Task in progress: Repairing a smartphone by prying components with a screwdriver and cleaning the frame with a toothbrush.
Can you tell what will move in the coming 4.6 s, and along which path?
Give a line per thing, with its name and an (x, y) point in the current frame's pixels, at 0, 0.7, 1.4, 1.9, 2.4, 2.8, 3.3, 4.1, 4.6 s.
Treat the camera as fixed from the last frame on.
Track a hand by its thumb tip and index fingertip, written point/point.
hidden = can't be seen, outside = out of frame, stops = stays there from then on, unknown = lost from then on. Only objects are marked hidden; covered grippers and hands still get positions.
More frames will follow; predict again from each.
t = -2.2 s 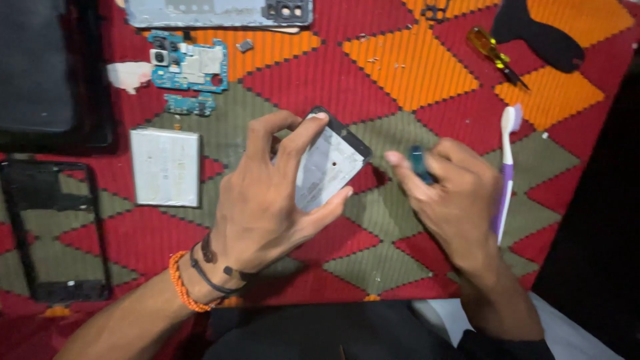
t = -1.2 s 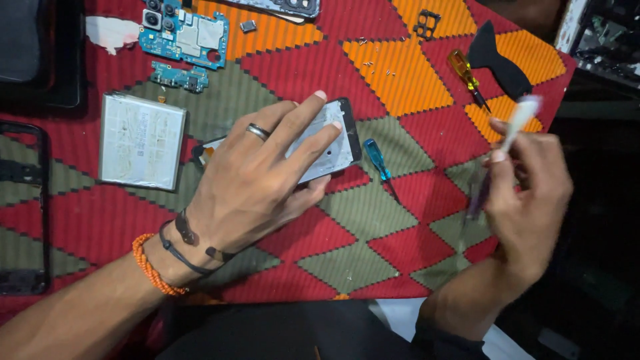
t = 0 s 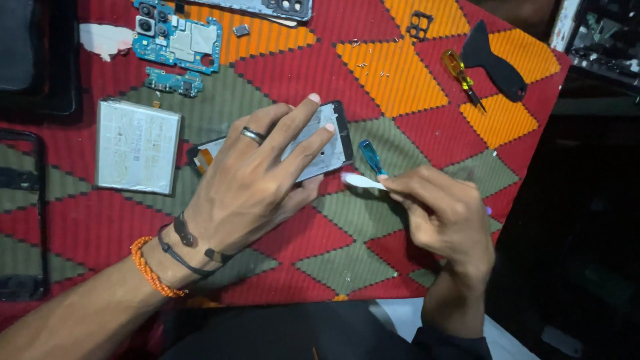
phone mid-frame with grey metal plate: (292, 150) (315, 161) (315, 197) (317, 199) (322, 202) (323, 202) (323, 192) (325, 198) (332, 193)
blue-handled screwdriver: (374, 163) (374, 163) (381, 175) (435, 183) (386, 199) (384, 199) (404, 178) (460, 169) (505, 162)
white and purple toothbrush: (400, 189) (466, 140) (453, 157) stops
left hand: (322, 180)/(327, 129) (335, 193)/(331, 123) (299, 142)/(351, 158) (301, 135)/(355, 148) (311, 140)/(356, 132) (313, 141)/(356, 134) (325, 162)/(340, 112) (337, 174)/(331, 127) (323, 168)/(319, 119)
right hand: (411, 192)/(386, 179) (457, 139)/(456, 124) (381, 183)/(393, 180) (421, 184)/(423, 171) (370, 201)/(358, 190) (365, 200)/(354, 192) (383, 183)/(376, 170) outside (479, 143)/(453, 128)

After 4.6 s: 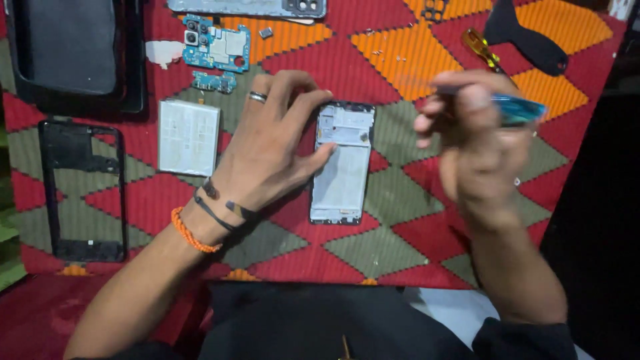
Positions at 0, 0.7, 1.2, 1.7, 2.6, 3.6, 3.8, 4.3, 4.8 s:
phone mid-frame with grey metal plate: (342, 164) (330, 126) (331, 122) (332, 120) (331, 116) (329, 125) stops
blue-handled screwdriver: (485, 104) (349, 22) (325, 1) outside outside outside (317, 5) (314, 9) (335, 14)
left hand: (335, 143)/(325, 94) (331, 122)/(318, 73) (332, 117)/(318, 76) (333, 116)/(319, 76) (331, 108)/(320, 73) (327, 115)/(317, 79) stops
right hand: (472, 97)/(450, 87) (371, 81)/(375, 91) (368, 81)/(384, 73) (371, 70)/(400, 53) (358, 51)/(389, 39) (394, 41)/(404, 34) (374, 42)/(383, 61) (370, 42)/(374, 72) (375, 33)/(392, 13)

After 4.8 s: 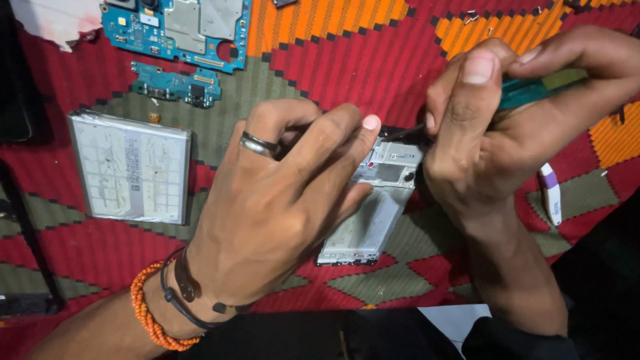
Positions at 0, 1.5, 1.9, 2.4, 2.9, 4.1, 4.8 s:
phone mid-frame with grey metal plate: (372, 200) (377, 203) (377, 203) (378, 203) (380, 203) (385, 198) (390, 192)
blue-handled screwdriver: (505, 98) (529, 131) (517, 136) (508, 107) (514, 111) (447, 208) (436, 206)
left hand: (366, 166)/(365, 119) (371, 174)/(371, 119) (373, 174)/(371, 119) (378, 181)/(372, 121) (379, 185)/(372, 120) (380, 178)/(375, 114) (384, 167)/(381, 110)
right hand: (488, 44)/(557, 34) (522, 70)/(554, 102) (507, 81)/(536, 107) (489, 54)/(525, 80) (479, 64)/(504, 79) (428, 202)/(450, 231) (414, 211)/(442, 223)

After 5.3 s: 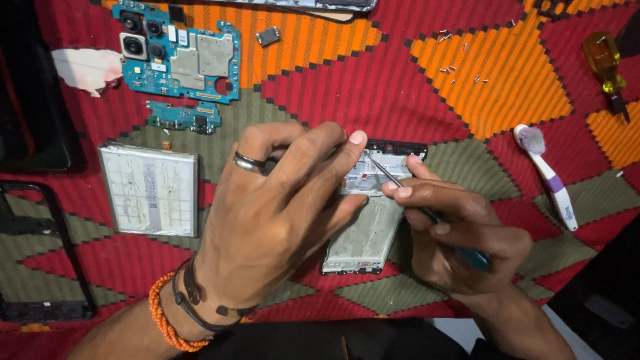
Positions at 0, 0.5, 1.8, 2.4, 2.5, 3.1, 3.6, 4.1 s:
blue-handled screwdriver: (432, 215) (439, 206) (455, 202) stops
right hand: (417, 215)/(438, 237) (422, 211)/(442, 228) (434, 197)/(476, 208) (442, 192)/(478, 203) (438, 194)/(475, 204) (437, 194)/(473, 205) (443, 193)/(474, 208) (442, 199)/(473, 207)

